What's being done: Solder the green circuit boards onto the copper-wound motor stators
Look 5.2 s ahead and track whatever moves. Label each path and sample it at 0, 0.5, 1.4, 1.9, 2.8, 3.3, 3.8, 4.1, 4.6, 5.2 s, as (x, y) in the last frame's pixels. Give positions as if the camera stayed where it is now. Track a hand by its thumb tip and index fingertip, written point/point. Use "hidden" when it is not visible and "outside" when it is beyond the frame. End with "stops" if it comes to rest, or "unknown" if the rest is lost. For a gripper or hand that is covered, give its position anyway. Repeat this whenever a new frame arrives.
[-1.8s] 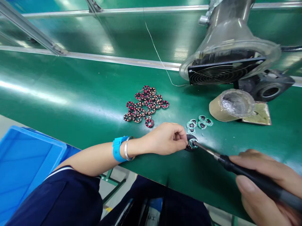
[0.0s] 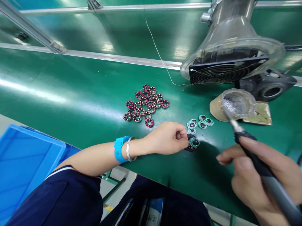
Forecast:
soldering iron: (264, 172) (226, 163) (217, 172) (225, 177) (243, 188) (254, 191) outside outside outside outside
left hand: (185, 142)/(184, 145) (197, 155)/(191, 139) (187, 147)/(185, 147) (183, 145)/(183, 147) stops
right hand: (234, 154)/(236, 137) (199, 145)/(200, 139) (199, 151)/(192, 146) unknown

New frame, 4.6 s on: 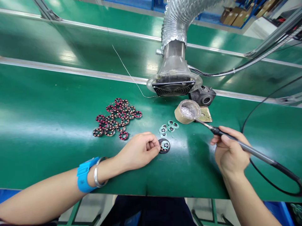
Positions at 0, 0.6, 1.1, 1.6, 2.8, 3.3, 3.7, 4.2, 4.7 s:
soldering iron: (245, 148) (248, 152) (230, 164) (188, 160) (186, 157) (185, 155) (185, 156) (186, 157) (183, 155)
stator with green circuit board attached: (165, 146) (165, 146) (166, 146) (166, 148) (166, 148) (160, 157) (156, 164) stops
copper-wound motor stator: (124, 136) (124, 136) (124, 136) (124, 136) (124, 136) (124, 136) (124, 137) (164, 149) (163, 145)
left hand: (158, 150)/(158, 152) (158, 150)/(158, 152) (156, 153)/(158, 147) (163, 154)/(165, 138) (163, 151)/(164, 151) (156, 169)/(158, 169) (121, 143)/(124, 132) (160, 146)/(166, 148) (160, 171)/(161, 153)
right hand: (224, 138)/(222, 128) (231, 145)/(229, 137) (210, 146)/(213, 136) (168, 153)/(168, 144) stops

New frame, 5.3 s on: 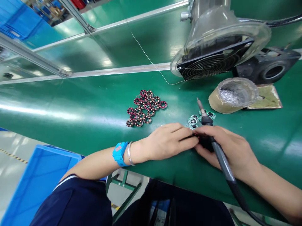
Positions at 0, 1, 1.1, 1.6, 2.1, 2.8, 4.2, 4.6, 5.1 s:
soldering iron: (219, 153) (240, 151) (238, 151) (249, 158) (230, 153) (227, 155) (262, 178) (249, 187) (248, 185)
round green circuit board: (192, 122) (193, 120) (194, 118) (209, 132) (197, 139) stops
left hand: (187, 141)/(192, 141) (186, 121)/(193, 117) (189, 122)/(194, 120) (193, 137)/(196, 122) (191, 144)/(196, 125) (191, 144)/(190, 144) (186, 142)/(187, 143) (188, 143)/(187, 141) (187, 144)/(186, 142)
right hand: (198, 143)/(195, 131) (210, 134)/(212, 124) (209, 134)/(210, 125) (209, 137)/(215, 127) (200, 143)/(201, 132) (201, 144)/(196, 134) (238, 168)/(229, 149) (230, 172)/(219, 168) (231, 169)/(220, 165)

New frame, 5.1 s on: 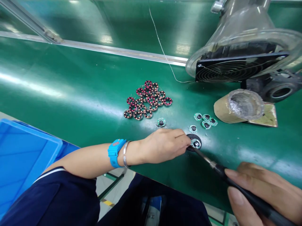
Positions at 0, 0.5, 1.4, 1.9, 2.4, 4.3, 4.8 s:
soldering iron: (252, 199) (268, 198) (225, 173) (222, 177) hidden (260, 184) hidden
right hand: (233, 180)/(225, 175) (236, 184)/(235, 169) (202, 149)/(200, 144) (203, 155)/(197, 146) unknown

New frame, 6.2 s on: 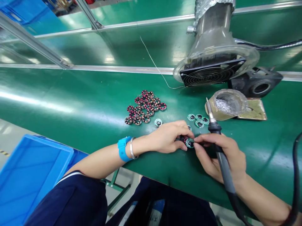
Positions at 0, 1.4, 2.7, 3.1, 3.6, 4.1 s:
soldering iron: (222, 159) (240, 164) (243, 169) (212, 158) (224, 160) (219, 161)
round green circuit board: (190, 143) (190, 144) (190, 144) (190, 142) (197, 144) (193, 144)
left hand: (188, 149)/(193, 141) (180, 144)/(181, 145) (181, 143)/(180, 145) (181, 143)/(182, 145) (186, 147)/(192, 138) (185, 143)/(187, 147)
right hand: (197, 144)/(201, 137) (220, 154)/(221, 133) (228, 164)/(222, 154) (190, 148)/(189, 138) (198, 147)/(199, 136) (195, 148)/(196, 137)

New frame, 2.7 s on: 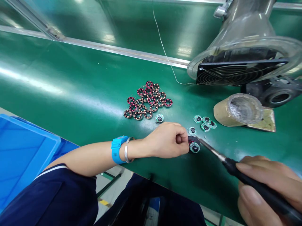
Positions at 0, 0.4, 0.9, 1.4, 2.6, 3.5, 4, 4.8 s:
soldering iron: (262, 190) (220, 169) (235, 173) (229, 173) (226, 175) (237, 177) (228, 174) (220, 168)
round green circuit board: (194, 148) (195, 146) (203, 149) (198, 148) (156, 124) stops
copper-wound motor stator: (168, 103) (168, 103) (168, 103) (168, 103) (168, 103) (182, 113) (201, 151) (196, 148)
left hand: (184, 146)/(184, 148) (185, 146)/(186, 148) (191, 152)/(198, 142) (190, 148)/(191, 151) (156, 131)/(157, 126) (184, 117)/(187, 109) (195, 152)/(197, 144) (183, 127)/(190, 128)
right hand: (242, 180)/(236, 168) (195, 153)/(197, 143) (204, 154)/(209, 142) (201, 154)/(205, 144) (205, 155)/(203, 145) (214, 151)/(214, 145) (212, 155)/(209, 146) (199, 153)/(201, 143)

